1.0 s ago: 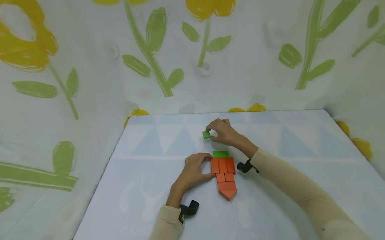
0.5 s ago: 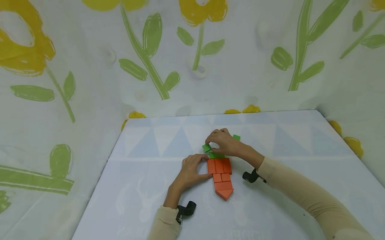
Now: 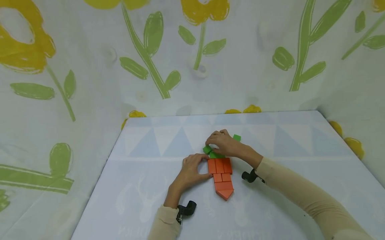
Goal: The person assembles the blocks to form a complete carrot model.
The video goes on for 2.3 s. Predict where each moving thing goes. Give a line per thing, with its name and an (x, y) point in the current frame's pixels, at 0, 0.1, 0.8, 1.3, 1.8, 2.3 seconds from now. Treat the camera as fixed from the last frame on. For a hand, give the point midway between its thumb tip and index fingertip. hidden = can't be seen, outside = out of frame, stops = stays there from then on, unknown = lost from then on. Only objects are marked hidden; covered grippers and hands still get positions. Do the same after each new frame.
small green cube block: (237, 138) (237, 138) (236, 138) (236, 140) (236, 140) (230, 144)
right hand: (208, 149) (208, 149) (230, 138) (237, 141) (236, 141) (230, 146)

